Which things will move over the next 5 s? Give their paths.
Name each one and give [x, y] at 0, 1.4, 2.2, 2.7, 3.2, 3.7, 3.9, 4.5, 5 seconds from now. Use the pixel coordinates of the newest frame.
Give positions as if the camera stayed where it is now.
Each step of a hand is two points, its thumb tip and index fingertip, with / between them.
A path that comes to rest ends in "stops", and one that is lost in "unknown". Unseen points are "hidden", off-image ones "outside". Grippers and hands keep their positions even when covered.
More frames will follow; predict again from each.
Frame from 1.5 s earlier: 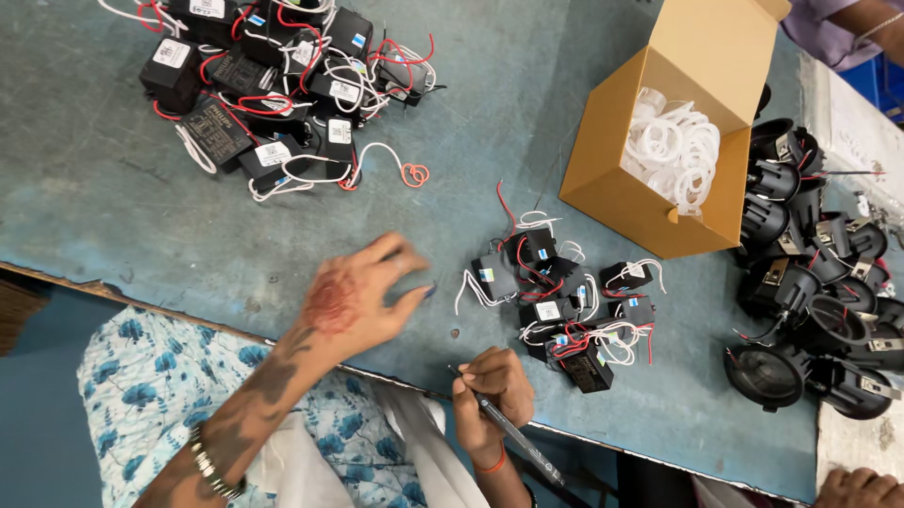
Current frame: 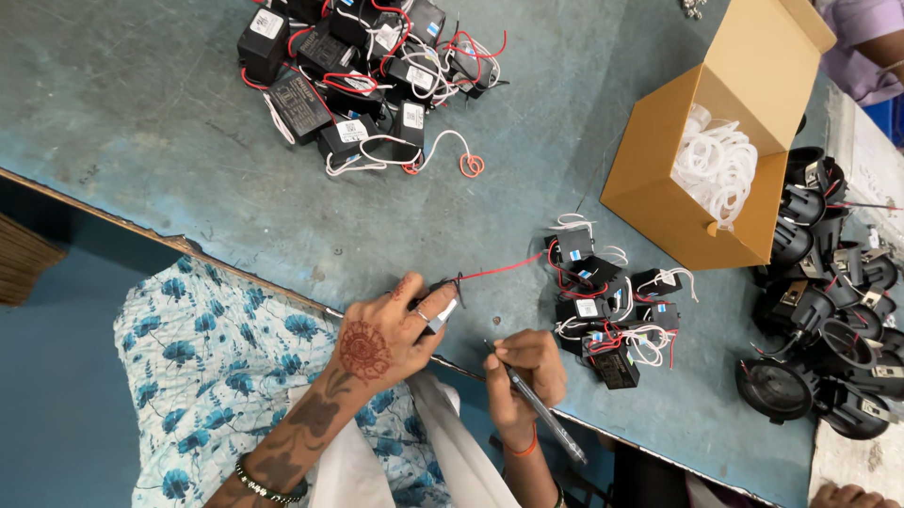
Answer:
grey marker pen: [538, 405] [523, 394] [515, 398] [518, 399] [518, 404] [472, 408] stops
black LED driver with wires: [436, 301] [444, 324] [443, 325] [444, 326] [446, 328] [409, 335] stops
left hand: [436, 324]/[450, 289] [431, 338]/[470, 299] [437, 334]/[471, 296] [435, 336]/[471, 297] [423, 346]/[462, 304] [384, 348]/[422, 310] [382, 344]/[422, 308] [398, 342]/[432, 303] [398, 339]/[430, 304]
right hand: [491, 351]/[505, 356] [466, 347]/[476, 348] [462, 349]/[469, 351] [464, 350]/[471, 351] [463, 336]/[473, 355] [424, 364]/[437, 363] stops

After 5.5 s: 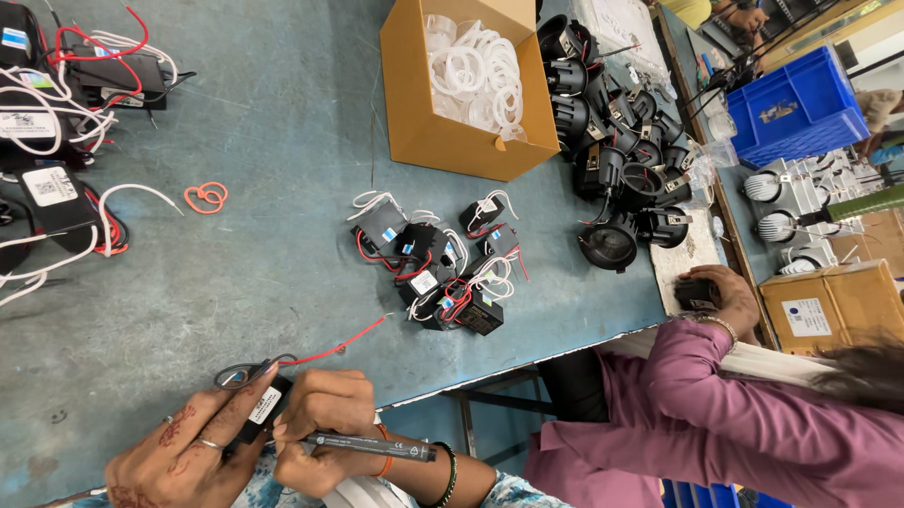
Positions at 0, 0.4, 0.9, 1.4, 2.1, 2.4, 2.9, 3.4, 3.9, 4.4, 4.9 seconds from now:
grey marker pen: [362, 444] [392, 426] [402, 414] [397, 413] [400, 410] [400, 411] [404, 410] [404, 405] [404, 406] [404, 403] [408, 399]
black LED driver with wires: [261, 406] [283, 392] stops
left hand: [256, 422]/[263, 369] [273, 417]/[284, 356] [284, 408]/[292, 354] stops
right hand: [287, 434]/[300, 430] [312, 410]/[325, 410] [320, 403]/[327, 400] [316, 397]/[327, 396] [318, 396]/[328, 393] [319, 395]/[328, 394] [319, 394]/[329, 394] [325, 391]/[333, 389] [325, 391]/[332, 389] [324, 386]/[334, 387] [330, 381]/[337, 382]

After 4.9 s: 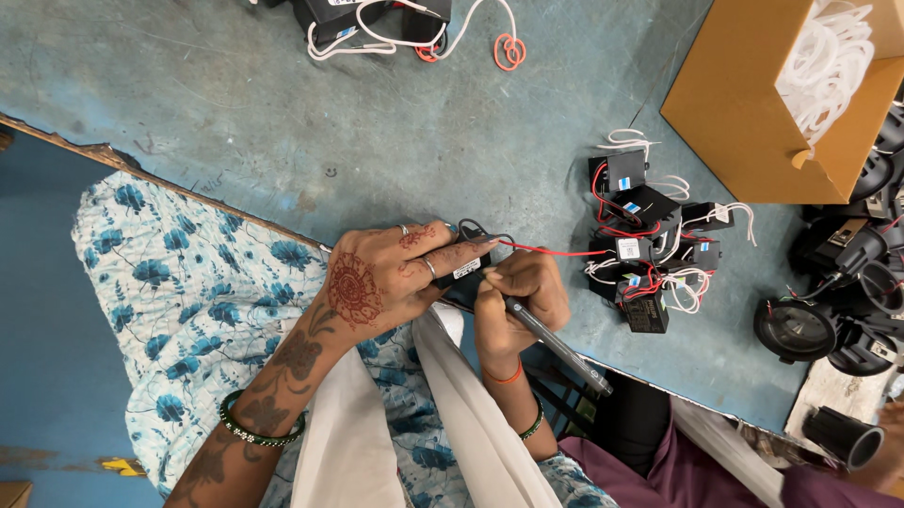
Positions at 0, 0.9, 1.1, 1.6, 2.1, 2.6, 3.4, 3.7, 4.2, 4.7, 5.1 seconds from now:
grey marker pen: [554, 341] [559, 337] [548, 334] [546, 326] [577, 356] [561, 358] [569, 356] [567, 354] [561, 355] [520, 345] [558, 357]
black LED driver with wires: [463, 267] [462, 267] [460, 265] [460, 264] [413, 86] [411, 100] stops
black LED driver with wires: [646, 207] [646, 207] [646, 207] [646, 207] [646, 207] [646, 207] [479, 212] [480, 212] [483, 211] [423, 241] [495, 259]
black LED driver with wires: [623, 171] [623, 171] [623, 171] [623, 171] [623, 171] [618, 168] [546, 185] stops
left hand: [448, 274]/[497, 238] [449, 276]/[496, 239] [448, 270]/[495, 238] [451, 270]/[493, 237] [402, 116]/[412, 54] [601, 190]/[608, 132] [417, 257]/[466, 231] [453, 235]/[446, 204] [395, 229]/[486, 211] [432, 247]/[416, 194] [447, 285]/[481, 252]
right hand: [492, 281]/[501, 285] [495, 281]/[506, 288] [489, 278]/[499, 284] [490, 270]/[499, 281] [530, 295]/[538, 305] [512, 300]/[520, 309] [517, 296]/[526, 305] [517, 298]/[524, 301] [508, 295]/[519, 309] [483, 292]/[489, 298] [506, 300]/[515, 308]

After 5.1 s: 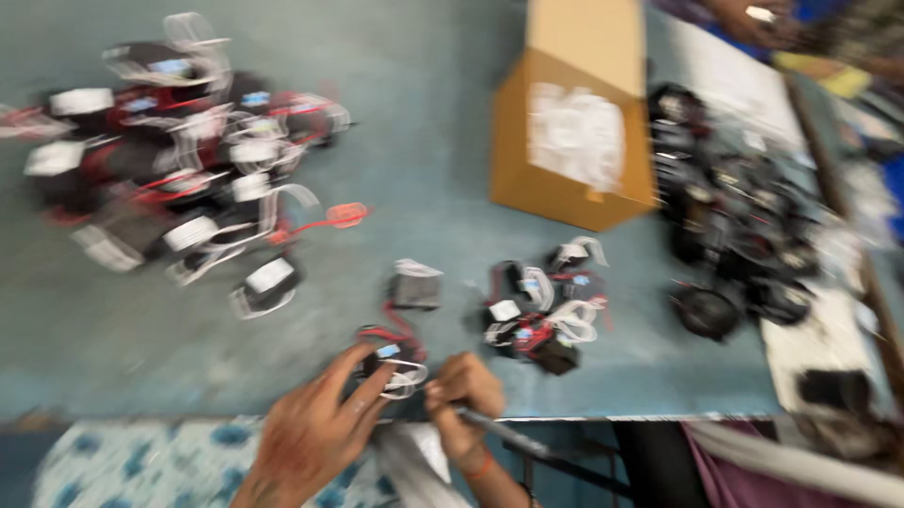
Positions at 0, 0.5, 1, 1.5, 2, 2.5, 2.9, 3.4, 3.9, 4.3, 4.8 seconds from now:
black LED driver with wires: [387, 367] [372, 365] [375, 379] [380, 381] [386, 379] [396, 383] stops
left hand: [374, 404]/[388, 364] [371, 378]/[368, 358] [372, 394]/[390, 368] [403, 388]/[385, 361] [406, 383]/[378, 377] [411, 395]/[390, 374] stops

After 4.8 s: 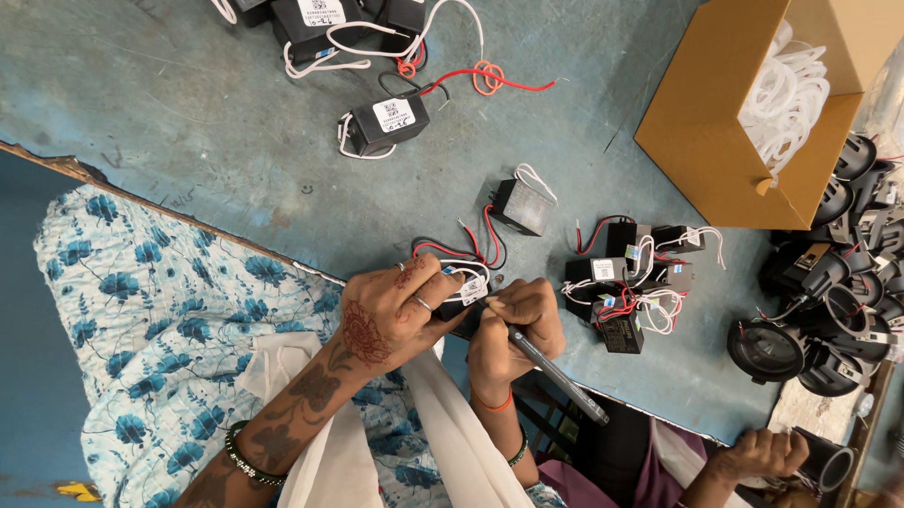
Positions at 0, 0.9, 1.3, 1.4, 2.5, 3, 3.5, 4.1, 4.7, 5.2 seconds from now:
black LED driver with wires: [459, 292] [459, 292] [460, 292] [459, 292] hidden [402, 81] stops
black LED driver with wires: [524, 206] [524, 206] [524, 206] [524, 206] [524, 206] [516, 227] [468, 258] stops
left hand: [467, 307]/[454, 280] [466, 304]/[455, 277] [469, 305]/[454, 278] [468, 306]/[455, 277] [438, 85]/[443, 38] [524, 247]/[508, 199] [460, 278]/[457, 248] [449, 287]/[459, 268] [461, 286]/[463, 241] [458, 282]/[486, 248]
right hand: [492, 311]/[500, 315] [495, 310]/[502, 315] [496, 312]/[503, 317] [496, 311]/[502, 317] [509, 316]/[518, 325] [507, 321]/[515, 324] [504, 325]/[516, 332] [507, 324]/[513, 328] [503, 321]/[511, 324] [504, 294]/[509, 299]

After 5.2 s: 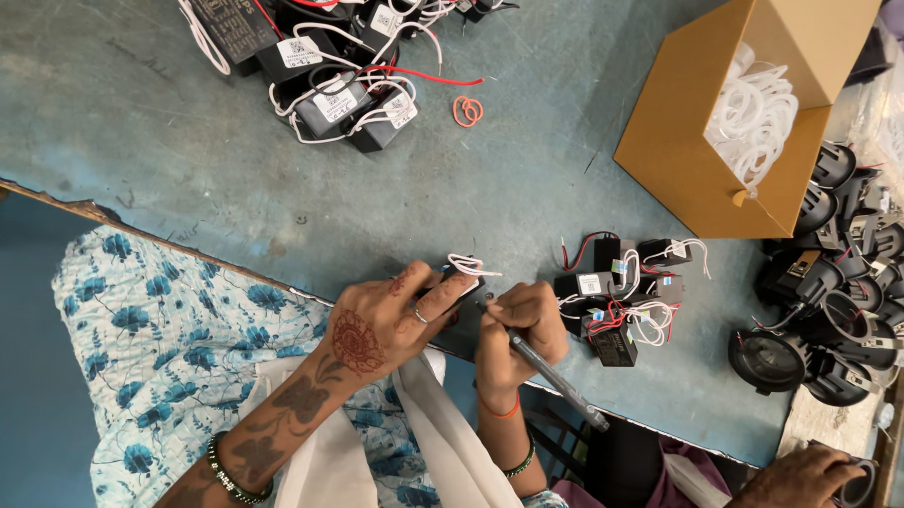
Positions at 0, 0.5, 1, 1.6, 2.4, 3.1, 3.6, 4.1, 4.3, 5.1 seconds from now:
grey marker pen: [552, 375] [545, 373] [551, 358] [541, 356] [545, 356] [547, 350] [549, 351] [552, 352] [551, 351] [540, 378]
black LED driver with wires: [460, 282] [464, 284] [462, 286] [460, 289] [462, 290] [462, 289] [462, 290] [461, 290] [460, 290] [478, 48]
left hand: [450, 302]/[473, 268] [437, 300]/[478, 272] [450, 304]/[473, 268] [448, 318]/[474, 259] [451, 314]/[475, 259] [449, 319]/[475, 263] [448, 318]/[477, 262] [447, 317]/[474, 262] [447, 317]/[472, 261] [470, 97]/[489, 37]
right hand: [495, 312]/[499, 317] [486, 312]/[493, 314] [494, 302]/[498, 308] [480, 298]/[489, 305] [482, 297]/[493, 306] [486, 293]/[494, 300] [489, 294]/[496, 302] [490, 292]/[497, 299] [489, 291]/[495, 298] [492, 308]/[499, 318]

